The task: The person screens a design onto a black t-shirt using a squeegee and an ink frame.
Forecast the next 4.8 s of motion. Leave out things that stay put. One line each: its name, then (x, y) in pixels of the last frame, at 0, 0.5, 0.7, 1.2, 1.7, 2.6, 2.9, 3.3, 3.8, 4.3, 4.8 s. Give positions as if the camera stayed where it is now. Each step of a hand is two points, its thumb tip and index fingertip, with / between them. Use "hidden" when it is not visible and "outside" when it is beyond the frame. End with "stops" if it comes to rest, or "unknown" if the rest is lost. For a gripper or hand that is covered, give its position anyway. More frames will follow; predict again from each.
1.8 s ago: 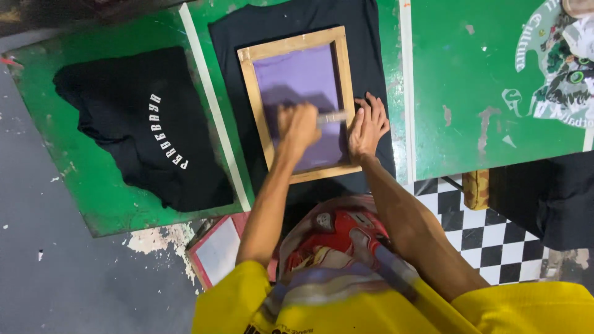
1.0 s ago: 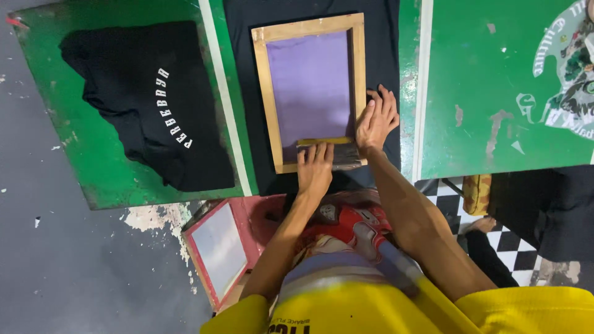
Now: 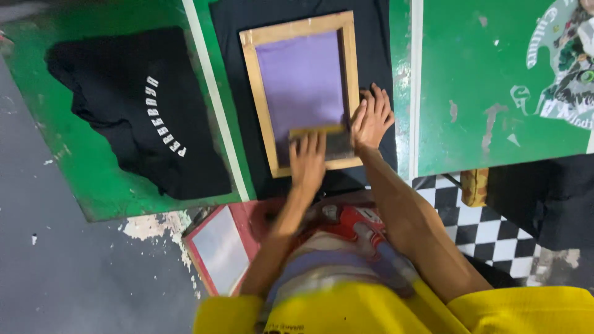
squeegee with yellow blade: (321, 143) (322, 94) (317, 53) (322, 159) (318, 50) (319, 135) (311, 112) (299, 79) (300, 96) stops
small wooden screen frame with purple mesh: (303, 95) (303, 95) (303, 95) (303, 95) (303, 95) (303, 95) (303, 95) (303, 95) (303, 95) (306, 145) (302, 202)
left hand: (319, 155)/(321, 132) (312, 105)/(316, 91) (307, 67)/(311, 42) (318, 166)/(321, 147) (305, 72)/(309, 44) (310, 142)/(315, 117) unknown
right hand: (365, 101)/(363, 90) (365, 102)/(364, 92) (366, 103)/(364, 92) (365, 101)/(363, 91) (365, 102)/(363, 91) (368, 105)/(367, 93) (372, 107)/(369, 95) (368, 109)/(366, 96) (375, 110)/(374, 98) (349, 193)/(348, 174) (347, 227)/(354, 205)

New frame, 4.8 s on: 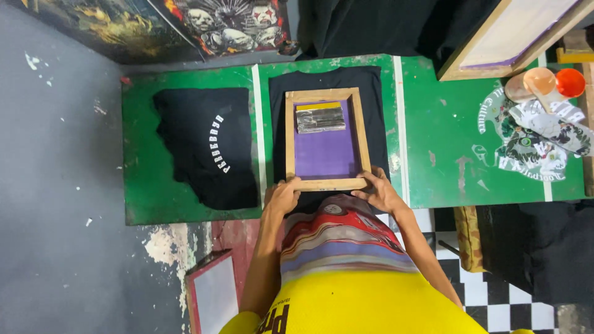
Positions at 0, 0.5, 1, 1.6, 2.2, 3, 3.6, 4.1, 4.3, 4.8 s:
small wooden screen frame with purple mesh: (326, 139) (328, 142) (326, 141) (323, 145) (324, 144) (443, 135) (453, 134) (436, 137) stops
plain black t-shirt: (329, 135) (329, 135) (329, 135) (329, 135) (329, 135) (329, 135) (329, 135) (329, 135) (329, 135) (301, 129)
left hand: (298, 191)/(299, 181) (299, 189)/(298, 175) (302, 190)/(299, 178) (301, 176)/(289, 157) (295, 151)/(288, 148) (404, 140)/(395, 137) (420, 137)/(409, 134) (401, 136)/(383, 132) (363, 139)/(348, 134) (254, 152)/(238, 144)
right hand: (354, 193)/(359, 176) (356, 189)/(362, 172) (357, 171)/(371, 166) (350, 167)/(370, 154) (352, 161)/(365, 151) (466, 150)/(477, 140) (481, 144)/(491, 138) (443, 147)/(449, 139) (402, 156)/(405, 149) (354, 144)/(365, 137)

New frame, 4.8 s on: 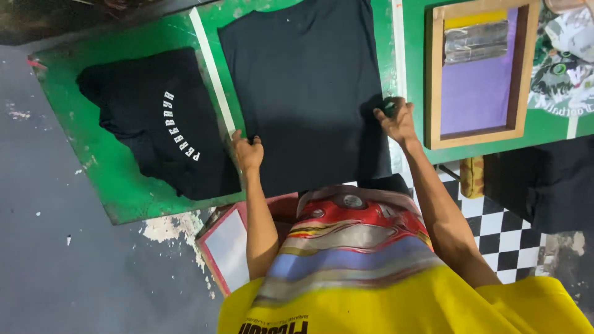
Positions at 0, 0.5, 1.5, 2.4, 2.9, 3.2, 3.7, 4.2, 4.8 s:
plain black t-shirt: (308, 97) (339, 133) outside (572, 222) stops
black t-shirt with white lettering: (162, 123) (162, 123) (162, 123) (162, 123) (162, 123) (162, 123) (162, 123) (138, 141) (211, 119)
left hand: (257, 138)/(238, 131) (280, 152)/(265, 156) outside outside/(523, 321) (372, 326)/(360, 292) (299, 323)/(273, 290) (214, 241)/(198, 223) (184, 184)/(176, 175) (227, 166)/(221, 157)
right hand: (377, 112)/(391, 101) (424, 168)/(425, 171) outside outside (461, 322)/(454, 297) (372, 303)/(365, 272) (223, 240)/(217, 220) (159, 162)/(156, 144) (221, 161)/(214, 134)

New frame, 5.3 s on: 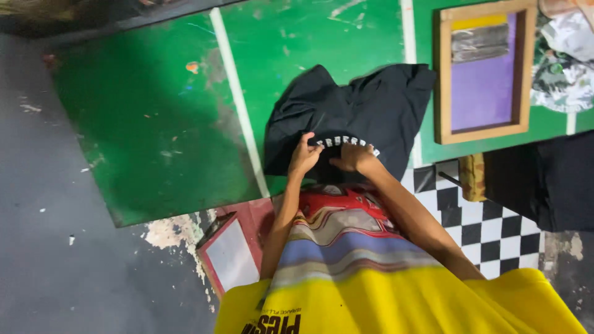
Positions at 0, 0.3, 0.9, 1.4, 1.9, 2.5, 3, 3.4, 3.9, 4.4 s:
black t-shirt with white lettering: (345, 128) (354, 132) (359, 125) (383, 135) (389, 146) (364, 195) (364, 193) (364, 193) (364, 190) (379, 190)
left hand: (320, 143)/(312, 130) (338, 136)/(336, 135) (321, 118)/(317, 99) (332, 112)/(329, 108) (341, 135)/(322, 100) (358, 194)/(343, 181) (349, 167)/(329, 145) (368, 200)/(361, 187) (353, 204)/(357, 189) (362, 192)/(360, 180)
right hand: (331, 159)/(351, 137) (347, 126)/(355, 112) (330, 119)/(337, 104) (344, 125)/(344, 110) (373, 183)/(387, 174) (361, 200)/(347, 148) (374, 182)/(370, 176) (390, 177)/(384, 164) (403, 175)/(396, 172) (410, 188)/(402, 180)

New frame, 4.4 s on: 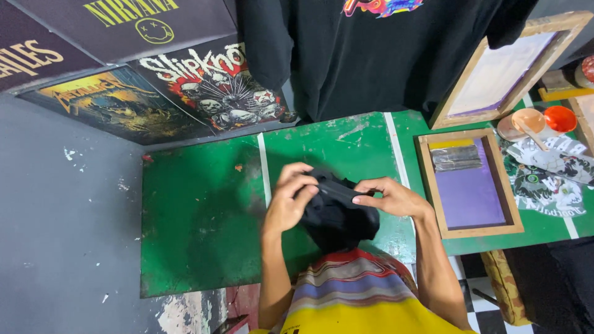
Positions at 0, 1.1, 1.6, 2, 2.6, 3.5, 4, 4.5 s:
black t-shirt with white lettering: (338, 210) (337, 197) (348, 193) (351, 192) (348, 205) (341, 184) stops
left hand: (319, 196)/(318, 190) (329, 194)/(314, 173) (342, 198)/(339, 191) (343, 200)/(333, 193) (332, 227)/(321, 208) (307, 202)/(306, 181) (322, 202)/(314, 202) (320, 207)/(314, 204)
right hand: (355, 202)/(352, 200) (342, 205)/(354, 155) (359, 198)/(378, 151) (364, 194)/(382, 153) (362, 174)/(371, 161) (367, 152)/(351, 155) (327, 201)/(327, 199) (344, 194)/(344, 192)

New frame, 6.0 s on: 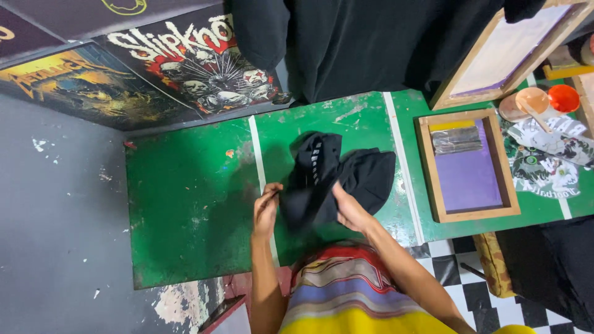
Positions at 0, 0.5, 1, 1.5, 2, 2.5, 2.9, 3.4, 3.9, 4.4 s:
black t-shirt with white lettering: (336, 181) (342, 185) (346, 185) (348, 188) (354, 183) (374, 186) (373, 181) (372, 177) (367, 178) (365, 173)
left hand: (281, 198)/(283, 195) (311, 194)/(316, 203) (316, 203)/(311, 194) (318, 216)/(308, 208) (344, 212)/(331, 186) (374, 209)/(369, 197) (368, 206)/(364, 200) (374, 206)/(370, 186) (348, 193)/(353, 177) (367, 196)/(364, 188)
right hand: (327, 188)/(313, 196) (315, 203)/(318, 186) (327, 202)/(329, 193) (364, 196)/(371, 193) (372, 204)/(383, 203) (378, 208)/(374, 204) (378, 206)/(377, 198) (383, 204)/(378, 198) (405, 159)/(400, 155) (383, 170)/(392, 155)

